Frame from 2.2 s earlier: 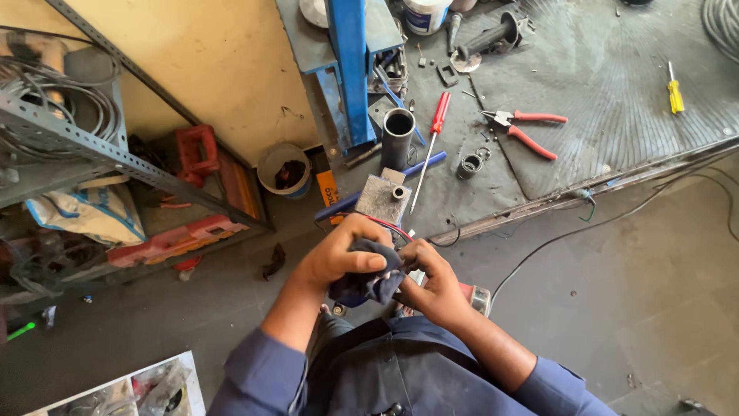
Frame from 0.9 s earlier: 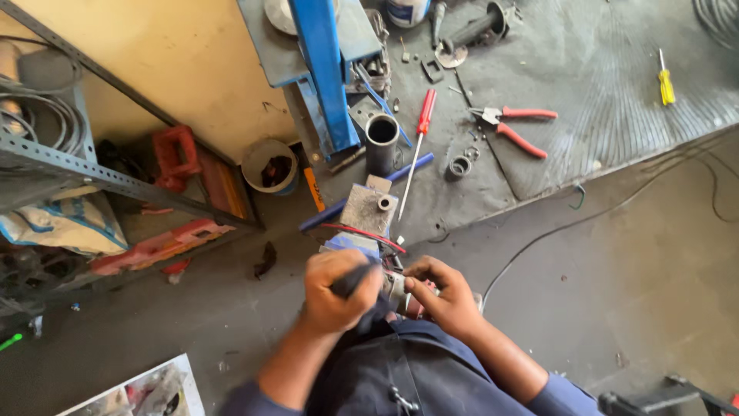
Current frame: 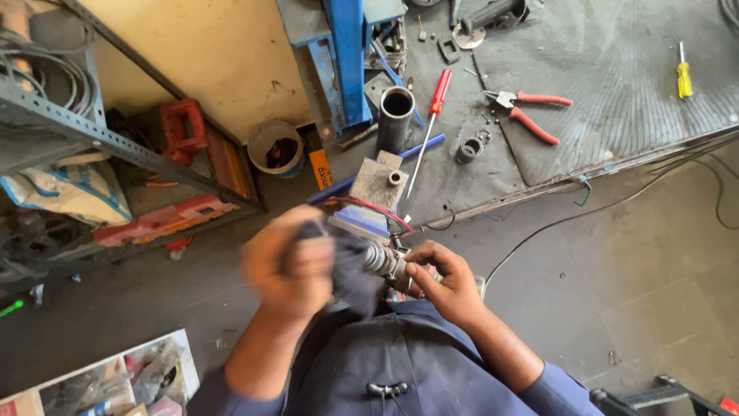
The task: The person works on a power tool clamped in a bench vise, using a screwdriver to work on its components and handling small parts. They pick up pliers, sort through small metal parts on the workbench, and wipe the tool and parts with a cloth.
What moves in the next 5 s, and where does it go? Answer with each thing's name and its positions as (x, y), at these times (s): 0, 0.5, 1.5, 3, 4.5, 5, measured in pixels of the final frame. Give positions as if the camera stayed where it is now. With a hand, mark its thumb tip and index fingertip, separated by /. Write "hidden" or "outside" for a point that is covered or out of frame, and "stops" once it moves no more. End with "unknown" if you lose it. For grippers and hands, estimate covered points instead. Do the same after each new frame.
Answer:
dark cloth rag: (344, 268) (339, 309) (332, 323) (364, 246) (363, 259) (359, 258)
long red-handled screwdriver: (433, 119) (433, 119) (433, 119) (429, 115) (309, 261) (299, 274)
left hand: (313, 249)/(316, 225) (332, 334)/(321, 286) (259, 295)/(258, 281) (361, 260)/(347, 232) (264, 210)/(318, 256) (248, 203)/(268, 268)
right hand: (410, 268)/(409, 261) (399, 339)/(387, 306) (428, 319)/(416, 326) (398, 161)/(410, 167) (346, 279)/(362, 198) (348, 280)/(358, 212)

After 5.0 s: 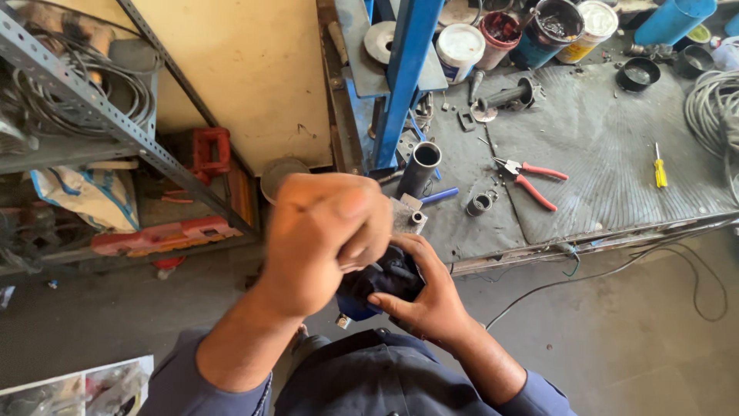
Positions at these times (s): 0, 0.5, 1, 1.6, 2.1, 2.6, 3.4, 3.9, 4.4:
dark cloth rag: (383, 281) (390, 277) (390, 280) (372, 279) (522, 162) (516, 323) (512, 298) (348, 325) (341, 252)
long red-handled screwdriver: (372, 263) (382, 252) (325, 224) (241, 261) (317, 208) (524, 229) (461, 191) stops
left hand: (359, 196)/(345, 257) (375, 178)/(347, 235) (378, 217)/(362, 249) (192, 236)/(203, 264) (346, 215)/(329, 185) (526, 230)/(529, 230) (517, 262)/(515, 239) (283, 307)/(280, 288) (336, 291)/(353, 275)
right hand: (371, 300)/(388, 239) (383, 301)/(401, 235) (386, 301)/(402, 229) (367, 287)/(365, 267) (563, 179)/(570, 166) (531, 316)/(530, 306) (526, 292)/(519, 272) (433, 343)/(432, 326) (439, 318)/(443, 303)

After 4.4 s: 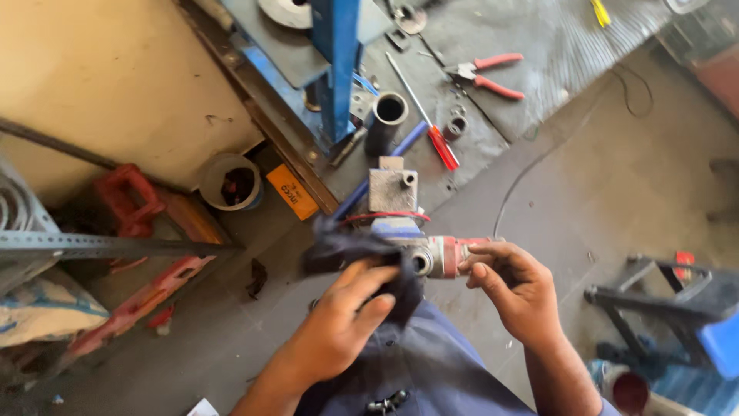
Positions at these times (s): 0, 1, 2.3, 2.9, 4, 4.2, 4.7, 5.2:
dark cloth rag: (364, 266) (465, 272) (412, 393) (478, 394) (525, 223) (520, 204) (479, 188) (491, 199)
short metal sleeve: (455, 127) (455, 127) (455, 127) (466, 147) (461, 136) (463, 132) (474, 130) (467, 132)
left hand: (383, 308)/(387, 281) (471, 262)/(456, 253) outside outside/(455, 402) (521, 235)/(508, 219) (512, 222)/(506, 198) (502, 175)/(484, 180) (496, 199)/(487, 196)
right hand: (478, 269)/(474, 251) (507, 264)/(502, 252) (464, 130)/(450, 128) (460, 155)/(450, 152) (468, 146)/(462, 139) (474, 144)/(467, 138) (482, 144)/(475, 134) (481, 144)/(475, 138)

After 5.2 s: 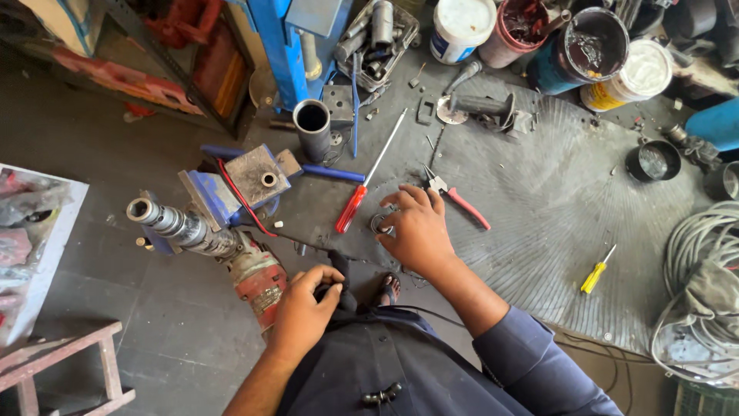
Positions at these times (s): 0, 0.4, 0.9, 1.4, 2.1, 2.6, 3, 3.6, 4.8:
dark cloth rag: (335, 283) hidden hidden hidden hidden hidden hidden hidden (391, 290)
short metal sleeve: (383, 222) (384, 225) (381, 233) (375, 240) (377, 241) (375, 236) (380, 232) stops
metal ring collar: hidden hidden (384, 230) (378, 236) (379, 238) (380, 233) (382, 228) (380, 230) (442, 305)
left hand: (337, 288)/(336, 278) (368, 260)/(351, 226) (387, 243)/(385, 210) (382, 236)/(371, 222) (386, 240)/(370, 225) (386, 246)/(384, 211) (387, 245)/(384, 212) (389, 244)/(384, 211) (394, 286)/(401, 269)
right hand: (382, 242)/(384, 233) (374, 234)/(380, 226) (380, 246)/(383, 236) (371, 246)/(375, 240) (371, 250)/(377, 238) (386, 250)/(386, 239) (400, 244)/(387, 238) (401, 240)/(387, 234) (452, 304)/(448, 310)

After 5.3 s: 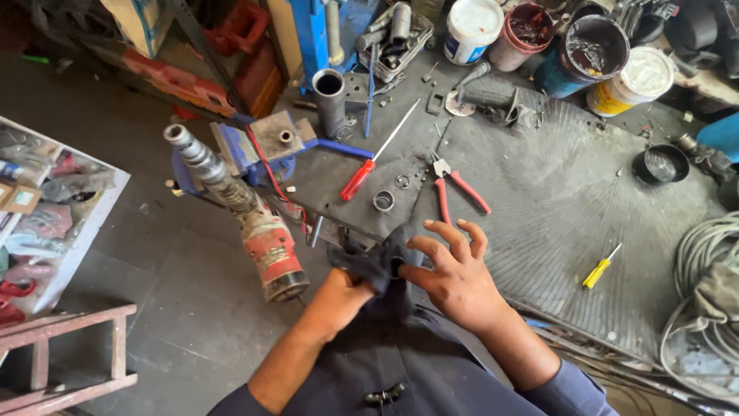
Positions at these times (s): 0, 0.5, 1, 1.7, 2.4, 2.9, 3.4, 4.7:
dark cloth rag: (379, 268) (336, 304) (363, 328) (443, 322) (458, 311) (449, 308) (463, 280) (467, 321)
metal ring collar: (396, 268) (335, 305) hidden hidden hidden hidden hidden hidden
left hand: (381, 282)/(387, 270) (325, 303)/(318, 310) (356, 322)/(353, 311) (421, 303)/(429, 289) (439, 305)/(443, 298) (442, 307)/(436, 301) (441, 311)/(447, 294) (466, 318)/(465, 296)
right hand: (424, 277)/(403, 272) (369, 307)/(362, 305) (370, 334)/(372, 312) (441, 333)/(435, 313) (467, 320)/(460, 295) (466, 319)/(461, 300) (450, 301)/(439, 291) (470, 315)/(480, 306)

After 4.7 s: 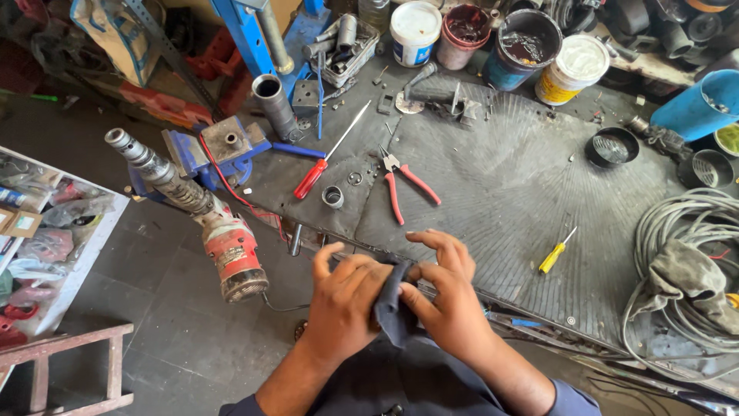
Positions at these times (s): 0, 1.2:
dark cloth rag: (395, 300) (420, 298)

